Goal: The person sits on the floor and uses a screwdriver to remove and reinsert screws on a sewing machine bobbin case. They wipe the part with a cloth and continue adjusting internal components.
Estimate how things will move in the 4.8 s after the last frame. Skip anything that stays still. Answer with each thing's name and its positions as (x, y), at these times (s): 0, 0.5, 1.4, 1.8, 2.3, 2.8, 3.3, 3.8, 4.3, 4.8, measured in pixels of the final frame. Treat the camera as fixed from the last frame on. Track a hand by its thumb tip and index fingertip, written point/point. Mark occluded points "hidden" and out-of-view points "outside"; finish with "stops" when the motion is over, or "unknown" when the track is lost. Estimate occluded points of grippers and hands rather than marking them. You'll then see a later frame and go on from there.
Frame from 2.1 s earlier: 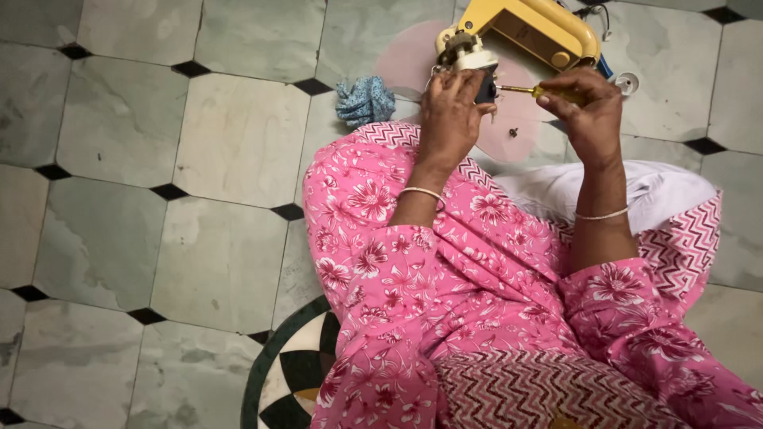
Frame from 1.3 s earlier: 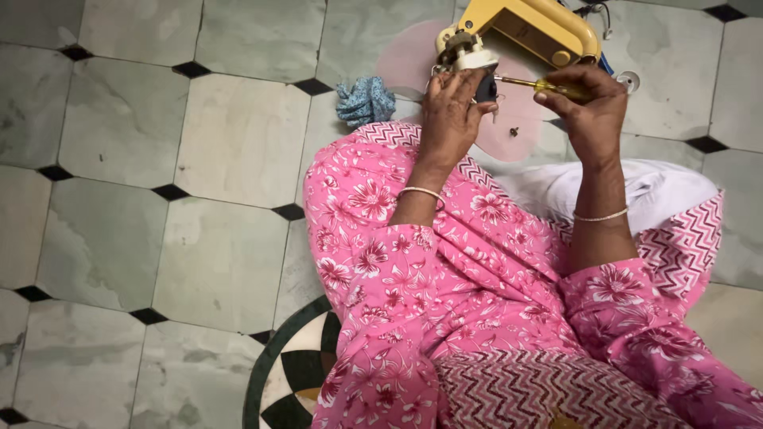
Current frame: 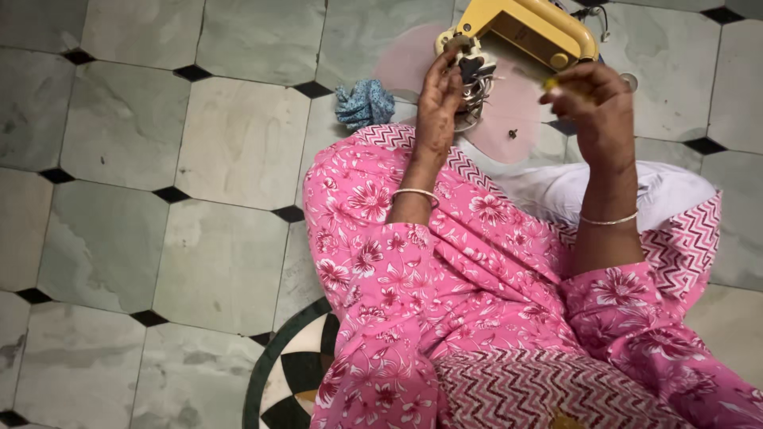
yellow-handled screwdriver: (553, 86) (509, 102) (513, 108) (511, 106) (505, 95) (542, 105) (553, 71) (548, 76) (534, 81) (544, 76)
black capacitor with wires: (471, 70) (464, 82) (455, 95) (450, 87) (435, 83) (466, 111) hidden hidden hidden hidden
left hand: (460, 72)/(454, 45) (444, 80)/(450, 61) (433, 81)/(460, 75) (428, 79)/(454, 76) (413, 83)/(430, 74) (440, 73)/(449, 74) (512, 112)/(513, 88) (500, 110)/(508, 92) (497, 103)/(508, 96) (502, 101)/(501, 96)
right hand: (557, 90)/(560, 78) (506, 105)/(517, 101) (512, 105)/(518, 105) (510, 103)/(514, 101) (473, 131)/(477, 106) (523, 102)/(524, 95) (523, 105)/(530, 85) (519, 108)/(528, 85) (520, 99)/(516, 105) (514, 105)/(515, 95)

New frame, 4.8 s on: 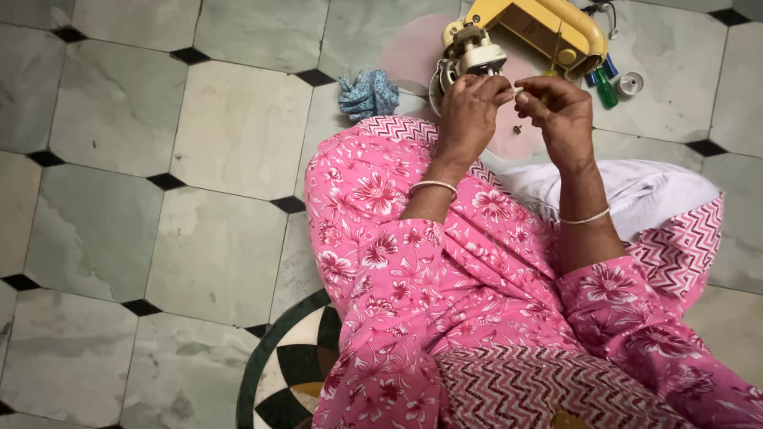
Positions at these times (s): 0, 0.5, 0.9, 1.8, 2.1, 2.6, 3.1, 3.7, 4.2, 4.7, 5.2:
yellow-handled screwdriver: (552, 69) (549, 69) (555, 68) (558, 77) (527, 83) (550, 72) (555, 67) (553, 66) (563, 63) (586, 63) (582, 61)
black capacitor with wires: hidden hidden hidden (502, 103) (488, 114) (490, 126) (492, 139) (493, 125) (494, 116) (477, 89) (402, 76)
left hand: (508, 93)/(507, 89) (508, 99)/(508, 91) (514, 93)/(496, 66) (490, 100)/(497, 111) (488, 96)/(494, 94) (506, 107)/(509, 83) (501, 107)/(509, 100) (506, 103)/(509, 98) (499, 107)/(496, 116) (472, 71)/(478, 78) (408, 61)/(406, 54)
right hand: (520, 99)/(521, 87) (523, 96)/(522, 96) (535, 88)/(532, 92) (541, 81)/(536, 86) (494, 123)/(497, 107) (526, 94)/(525, 100) (522, 102)/(526, 99) (526, 101)/(531, 98) (551, 76)/(541, 89) (566, 72)/(556, 68) (554, 79)/(548, 70)

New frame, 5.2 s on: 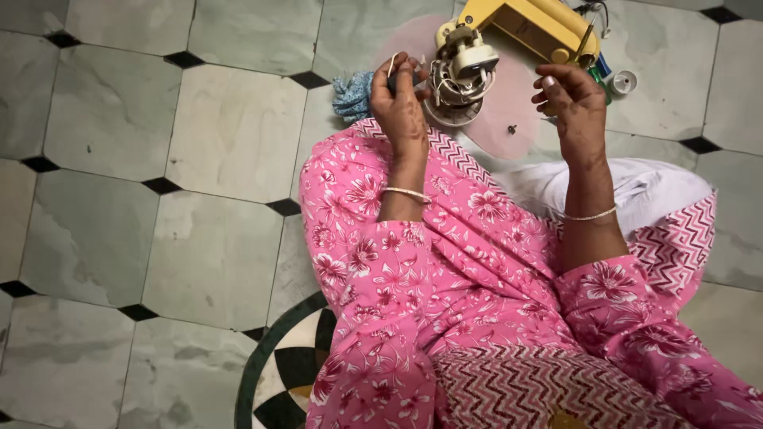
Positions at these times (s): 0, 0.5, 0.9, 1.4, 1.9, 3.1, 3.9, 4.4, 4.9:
yellow-handled screwdriver: (575, 62) (572, 65) (572, 65) (558, 66) (554, 66) (516, 79) (529, 77) (550, 78) (554, 79)
black capacitor with wires: (398, 79) (415, 64) (427, 54) (436, 77) (453, 79) (477, 88) (490, 84) (457, 79) (456, 78)
left hand: (403, 64)/(402, 57) (402, 71)/(401, 46) (435, 64)/(421, 39) (437, 67)/(434, 57) (447, 88)/(451, 65) (471, 99)/(472, 78) (499, 114)/(485, 71) (457, 94)/(452, 68) (457, 93)/(447, 67)
right hand: (548, 80)/(542, 71) (544, 83)/(540, 72) (543, 83)/(538, 72) (531, 88)/(527, 76) (528, 91)/(521, 78) (486, 113)/(488, 88) (510, 92)/(502, 86) (535, 82)/(527, 74) (539, 81)/(533, 72)

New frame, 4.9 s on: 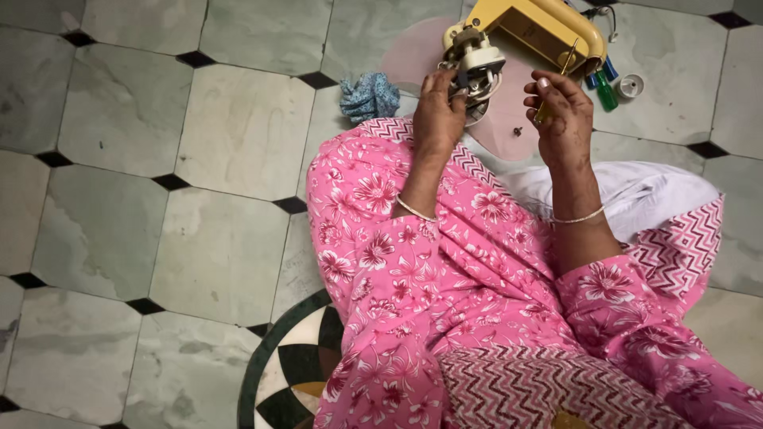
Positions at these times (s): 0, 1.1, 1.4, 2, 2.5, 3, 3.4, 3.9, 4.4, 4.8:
yellow-handled screwdriver: (558, 81) (518, 97) (492, 107) (570, 101) (516, 125) (564, 85) (563, 81) (568, 93) (567, 83) (571, 85)
black capacitor with wires: (460, 80) (461, 80) (457, 80) (457, 87) (451, 86) (458, 96) hidden hidden hidden hidden
small metal screw: (517, 131) (517, 131) (517, 131) (517, 131) (526, 110) (536, 87) (528, 89) stops
left hand: (461, 94)/(452, 69) (463, 91)/(454, 65) (463, 91)/(453, 66) (461, 94)/(451, 68) (452, 98)/(445, 74) (469, 110)/(446, 72) (512, 102)/(509, 72) (520, 110)/(525, 84) stops
right hand: (543, 83)/(537, 75) (516, 104)/(522, 82) (491, 117)/(490, 102) (565, 111)/(566, 87) (505, 138)/(517, 130) (546, 91)/(546, 90) (538, 93)/(535, 85) (533, 101)/(533, 92) (542, 96)/(537, 89) (541, 97)/(534, 89)

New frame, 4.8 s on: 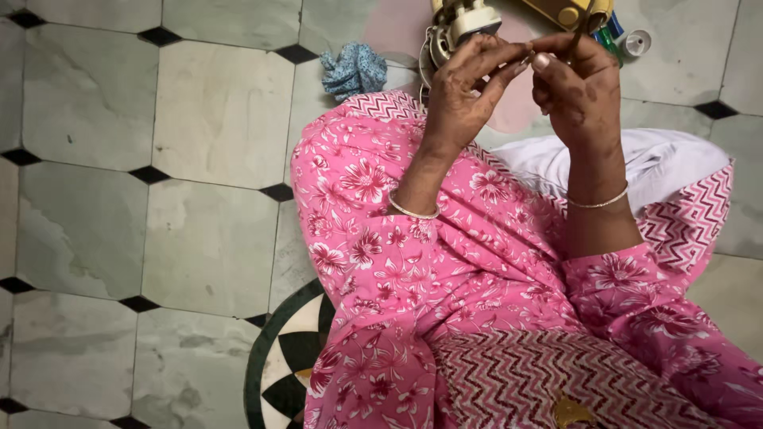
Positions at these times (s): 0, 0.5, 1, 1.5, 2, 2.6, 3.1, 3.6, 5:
yellow-handled screwdriver: (575, 42) (565, 51) (574, 47) (570, 57) (574, 58) (575, 61) (647, 35) (614, 73) (576, 47)
small metal screw: (528, 57) (523, 65) (525, 58) (522, 67) (528, 68) (524, 75) (587, 41) (539, 73) (529, 59)
small metal washer: hidden hidden (525, 62) (520, 67) hidden hidden (516, 72) (519, 70) (513, 72)
left hand: (517, 69)/(521, 44) (512, 67)/(509, 53) (510, 75)/(519, 15) (518, 79)/(525, 40) (520, 78)/(528, 53) (514, 84)/(521, 63) (504, 85)/(513, 52) (508, 82)/(515, 54) (509, 83)/(511, 64)
right hand: (541, 58)/(533, 49) (536, 65)/(525, 57) (539, 63)/(537, 52) (536, 70)/(536, 57) (554, 71)/(572, 40) (541, 75)/(539, 70) (608, 46)/(602, 43) (551, 82)/(560, 76) (530, 73)/(535, 73)

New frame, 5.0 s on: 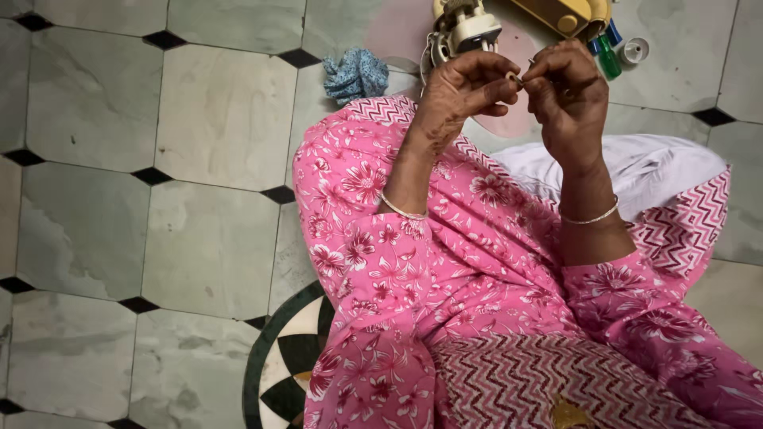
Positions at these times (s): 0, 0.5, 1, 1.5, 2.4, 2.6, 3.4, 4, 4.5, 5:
yellow-handled screwdriver: (575, 54) (573, 50) (574, 50) (590, 59) (604, 85) (603, 81) (566, 73) (549, 73) (532, 78) (528, 77)
small metal screw: (529, 64) (533, 66) (535, 64) (531, 70) (525, 80) (525, 82) (520, 84) (493, 74) (486, 74) (481, 76)
left hand: (509, 88)/(511, 69) (507, 88)/(512, 66) (511, 87)/(516, 70) (507, 79)/(516, 66) (510, 87)/(520, 75) (511, 89)/(520, 78) (518, 96)/(520, 79) (460, 58)/(456, 27) (426, 98)/(419, 93) (422, 92)/(417, 93)
right hand: (530, 78)/(534, 78) (524, 79)/(527, 82) (522, 78)/(526, 76) (558, 67)/(558, 61) (532, 88)/(539, 81) (533, 87)/(538, 76) (535, 83)/(532, 76) (498, 85)/(505, 80) (494, 80)/(495, 75) (491, 83)/(491, 78)

